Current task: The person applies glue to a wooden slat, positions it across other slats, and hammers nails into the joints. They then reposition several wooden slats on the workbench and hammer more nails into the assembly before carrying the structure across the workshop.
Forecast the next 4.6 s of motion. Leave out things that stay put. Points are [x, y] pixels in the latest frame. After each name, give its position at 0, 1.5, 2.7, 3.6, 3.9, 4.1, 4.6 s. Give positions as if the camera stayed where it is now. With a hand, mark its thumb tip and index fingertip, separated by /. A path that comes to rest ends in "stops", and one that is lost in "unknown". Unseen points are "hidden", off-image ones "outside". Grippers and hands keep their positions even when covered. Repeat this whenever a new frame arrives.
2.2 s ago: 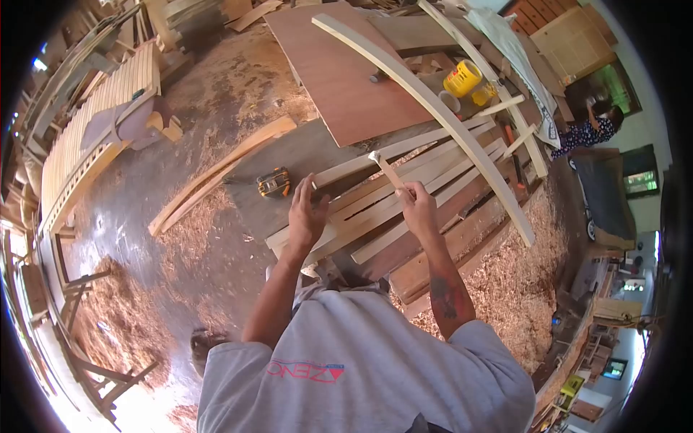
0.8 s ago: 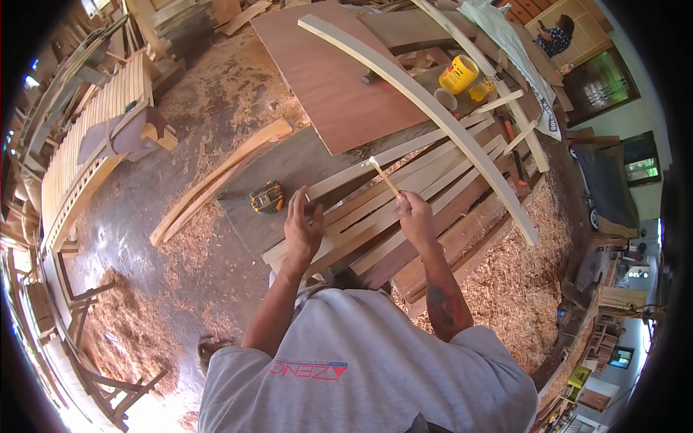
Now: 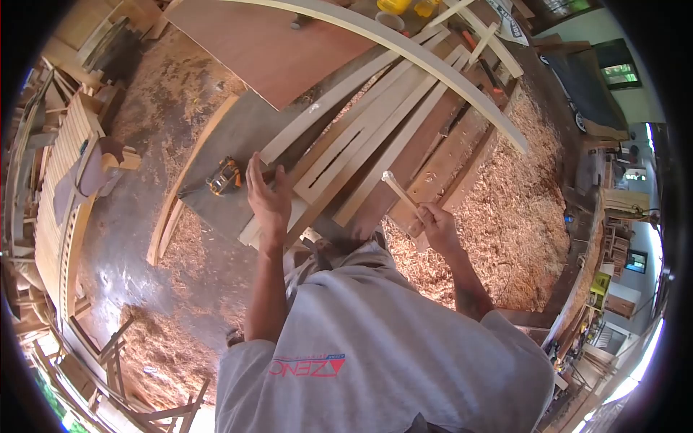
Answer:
wooden glue stick: [404, 196] [447, 120] outside stops
long curved pale wooden slat: [409, 49] [409, 49] [361, 27] [382, 155] [387, 164] [384, 168] [379, 165]
left hand: [281, 167]/[257, 150] [282, 170]/[258, 151] [276, 166]/[257, 159] [286, 98]/[282, 94] [317, 85]/[314, 83] [318, 89]/[317, 84] [316, 92]/[316, 90]
right hand: [420, 204]/[415, 206] [461, 144]/[458, 138] [371, 47]/[377, 23] [436, 252]/[448, 225] [441, 253]/[451, 229] [441, 255]/[450, 229] [432, 257]/[445, 237]

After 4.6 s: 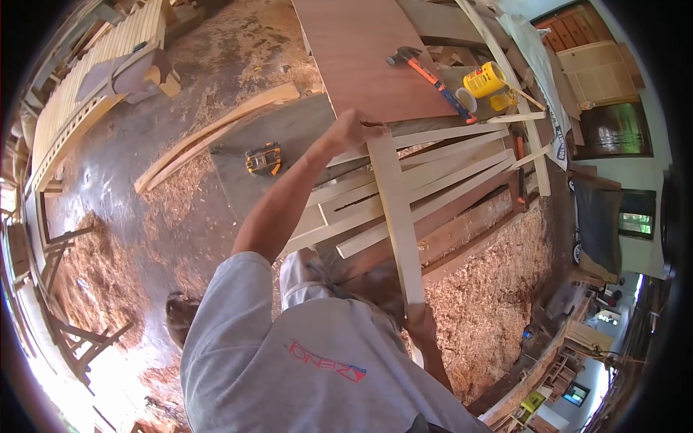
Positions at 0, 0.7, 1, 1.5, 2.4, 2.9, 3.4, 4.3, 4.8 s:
long curved pale wooden slat: [398, 219] [401, 222] [404, 219] [396, 223] [407, 201] [404, 198] [402, 207] [404, 209] [414, 215]
small steel nail: hidden hidden hidden hidden hidden hidden [375, 127] [387, 143] [379, 146]
left hand: [384, 131]/[383, 129] [381, 131]/[382, 131] [381, 131]/[381, 129] [381, 132]/[379, 129] [381, 133]/[380, 131] [382, 131]/[371, 133] [383, 132]/[371, 137] [383, 131]/[372, 136] [377, 148]/[387, 137]
right hand: [402, 316]/[420, 304] [407, 313]/[421, 297] [402, 255]/[430, 232] [377, 180]/[384, 157] [385, 174]/[390, 154] [381, 126]/[381, 123] [387, 123]/[388, 124] [390, 144]/[387, 143] [384, 149]/[386, 146]

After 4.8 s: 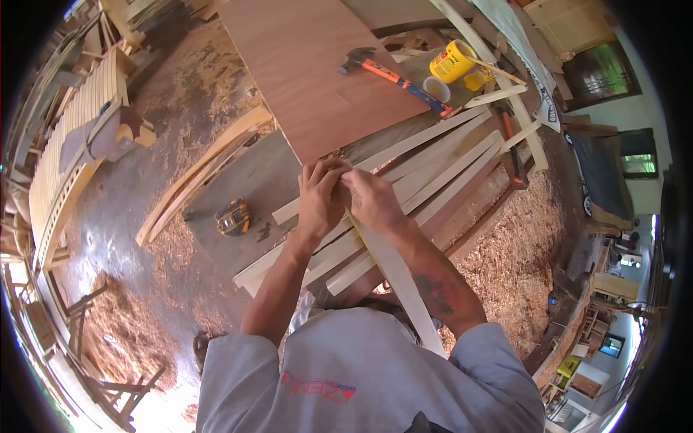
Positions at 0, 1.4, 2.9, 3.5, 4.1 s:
long curved pale wooden slat: [386, 255] [381, 245] [377, 246] [380, 239] [384, 248]
orange and blue claw hammer: [400, 81] [432, 223] [401, 260] [417, 249] [425, 238]
left hand: [340, 181]/[348, 167] [340, 183]/[343, 179] [340, 180]/[341, 177] [406, 281]/[416, 268] [396, 239]/[388, 238]
right hand: [346, 182]/[347, 179] [411, 235]/[418, 219] [393, 259]/[399, 258] [408, 246]/[413, 243] [424, 219]/[419, 235]

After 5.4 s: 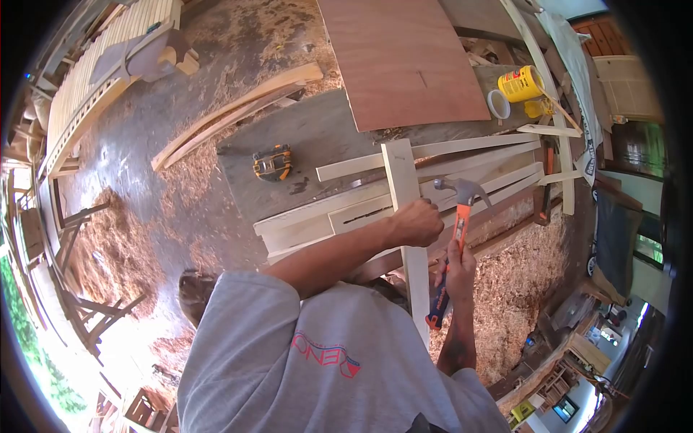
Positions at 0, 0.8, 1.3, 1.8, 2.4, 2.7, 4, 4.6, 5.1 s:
orange and blue claw hammer: [455, 247] [460, 246] [470, 244] [463, 240] [468, 230] [445, 216] [475, 201] [490, 208] [453, 196]
right hand: [452, 239]/[445, 247] [452, 247]/[448, 248] [481, 248]/[460, 239] [471, 242]/[452, 236] [468, 235]/[448, 226] [441, 215]/[440, 228] [478, 196]/[462, 216] [502, 211]/[478, 223] [447, 200]/[444, 218]

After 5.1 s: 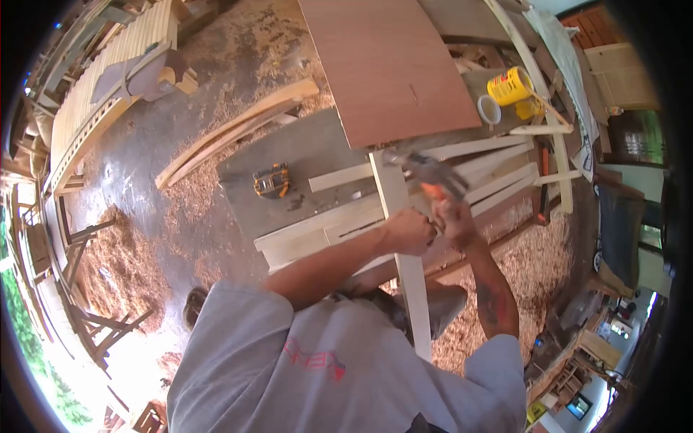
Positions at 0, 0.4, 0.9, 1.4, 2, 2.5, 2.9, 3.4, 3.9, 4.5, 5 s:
long curved pale wooden slat: [404, 238] [405, 236] [407, 236] [408, 233] [405, 236] [403, 242] [399, 245] [402, 249] [406, 246] [393, 251] [390, 248]
orange and blue claw hammer: [444, 204] [437, 207] [438, 204] [481, 233] [436, 199] [452, 211] [442, 333] [438, 352] [444, 350] [440, 353] [439, 354]
small steel nail: [413, 91] [413, 91] [413, 91] [413, 91] [413, 91] [413, 91] [413, 91] [413, 91] [413, 91] [403, 80] [395, 71]
left hand: [420, 243]/[416, 240] [424, 240]/[418, 238] [426, 249]/[421, 246] [428, 244]/[422, 242] [424, 235]/[419, 233] [419, 242]/[416, 239] [413, 200]/[414, 190] [364, 139]/[370, 151] [366, 146]/[364, 146] [373, 150]/[372, 149] [400, 92]/[409, 89]
right hand: [438, 208]/[437, 225] [434, 209]/[432, 211] [435, 215]/[441, 222] [454, 227]/[467, 232] [436, 207]/[432, 191] [449, 221]/[449, 234] [430, 325]/[435, 330] [425, 347]/[429, 355] [430, 351]/[434, 358] [428, 348]/[431, 355] [430, 346]/[429, 350]

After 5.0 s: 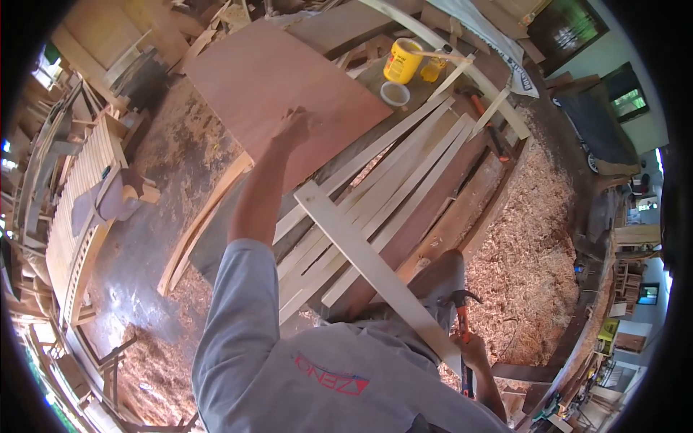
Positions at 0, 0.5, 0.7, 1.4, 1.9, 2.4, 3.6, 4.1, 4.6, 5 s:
orange and blue claw hammer: [465, 338] [465, 344] [465, 341] [472, 321] [443, 242] [392, 199] [407, 237] [374, 235] [366, 243] [519, 217]
small steel nail: [295, 110] [309, 158] [317, 186] [316, 188] [318, 188] [316, 187] [300, 190] stops
left hand: [309, 126]/[316, 118] [313, 151]/[315, 146] [315, 188]/[319, 185] [314, 184]/[318, 180] [314, 188]/[318, 184] [316, 190]/[319, 185] [296, 189]/[299, 184] stops
right hand: [451, 335]/[454, 338] [453, 335]/[456, 340] [454, 333]/[456, 341] [460, 316]/[462, 320] [431, 240]/[435, 220] [381, 201]/[380, 154] [397, 231]/[400, 191] [372, 219]/[373, 179] [373, 235]/[380, 206] [481, 203]/[516, 170]

